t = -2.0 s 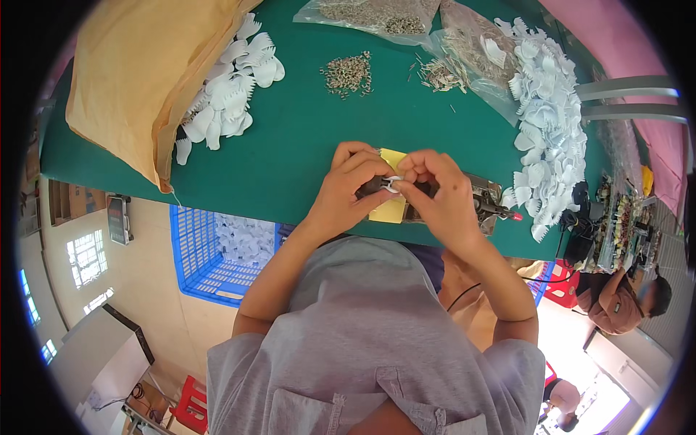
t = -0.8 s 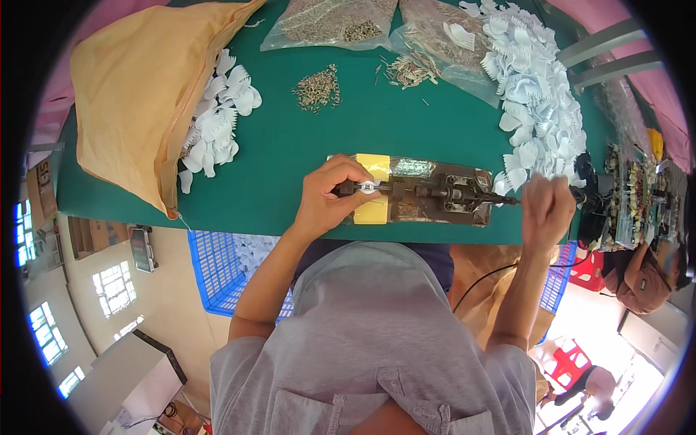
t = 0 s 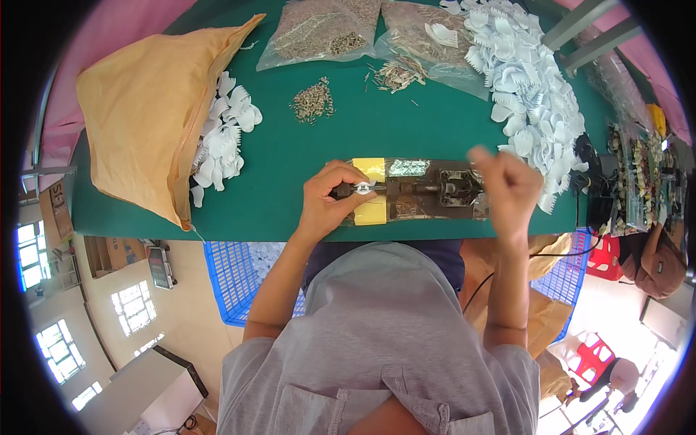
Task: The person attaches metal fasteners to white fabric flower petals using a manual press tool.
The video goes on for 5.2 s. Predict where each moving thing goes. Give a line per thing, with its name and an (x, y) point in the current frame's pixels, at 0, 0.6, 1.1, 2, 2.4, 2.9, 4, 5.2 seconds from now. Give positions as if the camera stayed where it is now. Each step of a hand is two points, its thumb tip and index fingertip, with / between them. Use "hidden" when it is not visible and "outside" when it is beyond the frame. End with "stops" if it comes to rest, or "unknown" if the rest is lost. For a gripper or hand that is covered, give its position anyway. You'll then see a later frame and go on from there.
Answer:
red-handled press lever: (487, 190) (515, 189) stops
white petal-shaped clip half: hidden hidden (216, 173) (367, 194) stops
left hand: (372, 194)/(363, 184) (271, 249)/(261, 227) (227, 163)/(221, 160) (358, 200)/(353, 188) (357, 199)/(347, 157) (365, 202)/(366, 171) (374, 202)/(371, 182) (375, 202)/(372, 183)
right hand: (495, 149)/(497, 185) (561, 151)/(556, 185) (541, 152)/(535, 169) (382, 173)/(376, 166) (378, 185)/(374, 177) (416, 112)/(418, 109) (386, 187)/(382, 174) (347, 108)/(348, 103)

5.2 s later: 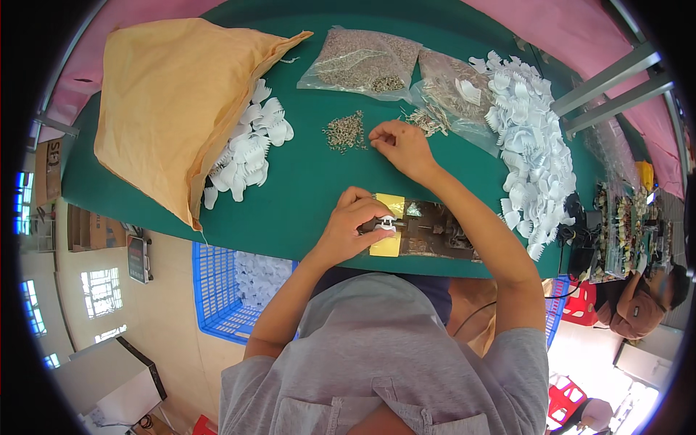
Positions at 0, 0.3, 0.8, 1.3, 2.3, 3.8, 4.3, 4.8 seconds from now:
red-handled press lever: (505, 238) (505, 238) (505, 238) (505, 238) (505, 238) (525, 240) (521, 238) (518, 238)
left hand: (389, 236)/(389, 218) (390, 236)/(389, 219) (390, 236)/(390, 218) (387, 237)/(388, 220) (386, 234)/(387, 219) (391, 231)/(386, 219) (389, 231)/(384, 219) (381, 237)/(376, 223)
right hand: (374, 144)/(374, 139) (368, 151)/(371, 145) (406, 148)/(401, 133) (400, 192)/(397, 186) (392, 226)/(393, 223) (537, 222)/(536, 219) (559, 207)/(553, 234) (556, 204)/(550, 233)

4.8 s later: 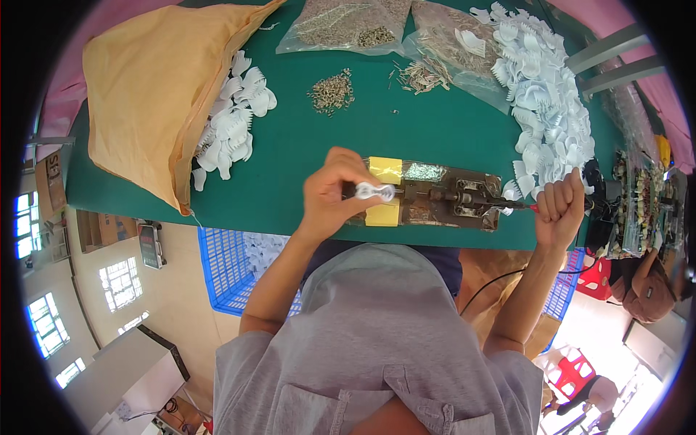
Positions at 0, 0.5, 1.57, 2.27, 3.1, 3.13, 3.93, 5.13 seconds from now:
white petal-shaped clip half: hidden hidden hidden hidden (474, 155) (467, 156) hidden (399, 184)
left hand: (380, 204)/(372, 189) (326, 221)/(311, 154) (248, 161)/(242, 141) (231, 114)/(229, 107) (385, 214)/(402, 204) (387, 212)/(404, 203) (390, 200)/(376, 137) (399, 201)/(394, 147)
right hand: (577, 171)/(570, 204) (583, 183)/(573, 208) (544, 203)/(549, 194) (517, 190)/(522, 187) (481, 154)/(480, 141) (470, 151)/(467, 139) (399, 178)/(399, 175) (412, 186)/(414, 181)

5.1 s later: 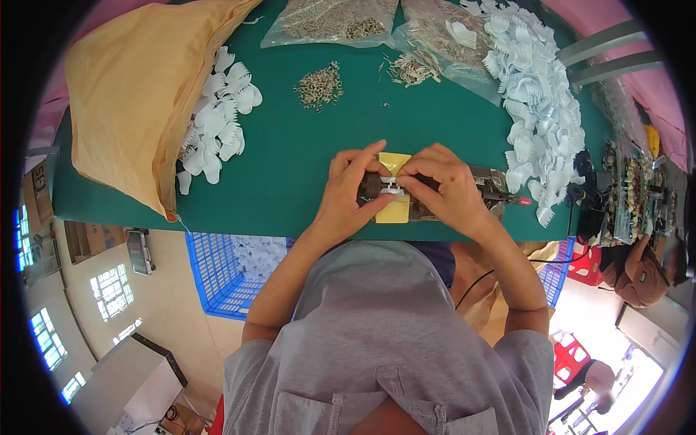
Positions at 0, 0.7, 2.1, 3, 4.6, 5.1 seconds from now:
left hand: (389, 198)/(384, 143) (394, 198)/(387, 146) (395, 197)/(385, 144) (395, 196)/(388, 145) (395, 197)/(392, 181) (397, 199)/(392, 181)
right hand: (403, 182)/(405, 177) (406, 186)/(402, 177) (390, 110)/(390, 103) (405, 183)/(403, 179) (438, 88)/(439, 86) (443, 103)/(445, 103)

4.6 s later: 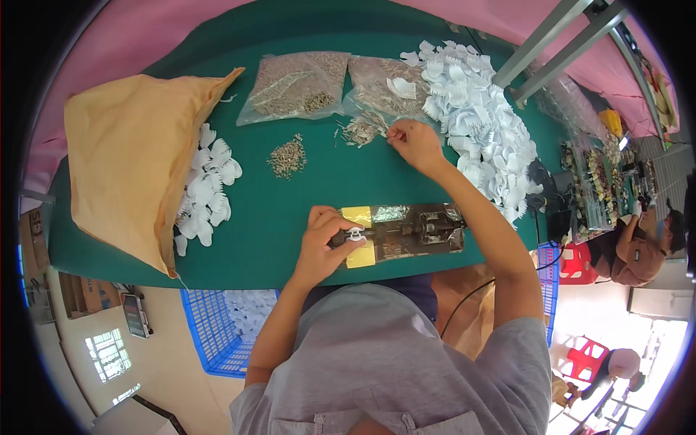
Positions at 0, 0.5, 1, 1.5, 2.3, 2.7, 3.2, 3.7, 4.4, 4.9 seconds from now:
white petal-shaped clip half: hidden hidden hidden hidden hidden hidden hidden hidden (442, 163) (401, 194)
left hand: (361, 244)/(357, 230) (363, 245)/(357, 231) (362, 244)/(356, 228) (363, 246)/(355, 230) (363, 242)/(354, 233) (361, 241)/(352, 231) (269, 299)/(258, 274) (205, 222)/(204, 210) (356, 253)/(361, 247) (353, 253)/(357, 252)
right hand: (389, 141)/(390, 139) (394, 154)/(396, 153) (372, 234)/(373, 230) (417, 224)/(419, 206) (506, 190)/(504, 217) (484, 174)/(486, 209) (517, 186)/(516, 213) (513, 193)/(503, 204) (451, 167)/(445, 156) (364, 232)/(352, 225)

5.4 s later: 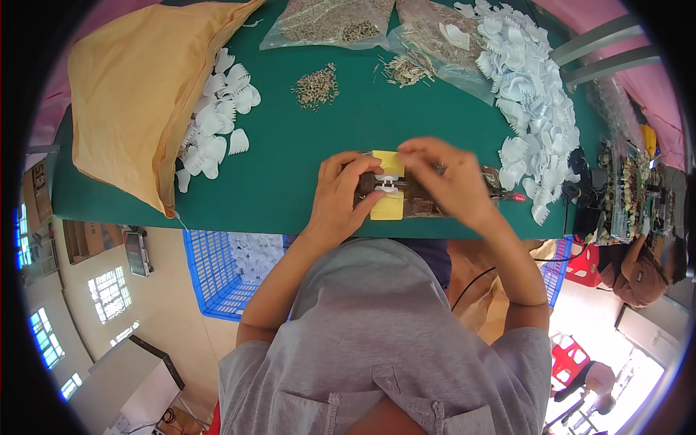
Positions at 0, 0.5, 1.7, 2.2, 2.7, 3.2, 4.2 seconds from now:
left hand: (374, 193)/(375, 164) (381, 194)/(397, 178) (382, 193)/(394, 176) (380, 196)/(388, 175) (382, 196)/(385, 177) (385, 199)/(390, 179) (387, 199)/(385, 179)
right hand: (409, 161)/(405, 154) (412, 94)/(410, 87) (407, 182)/(409, 175) (404, 189)/(407, 183) (377, 104)/(372, 96) (352, 91)/(355, 90) (396, 188)/(399, 185)

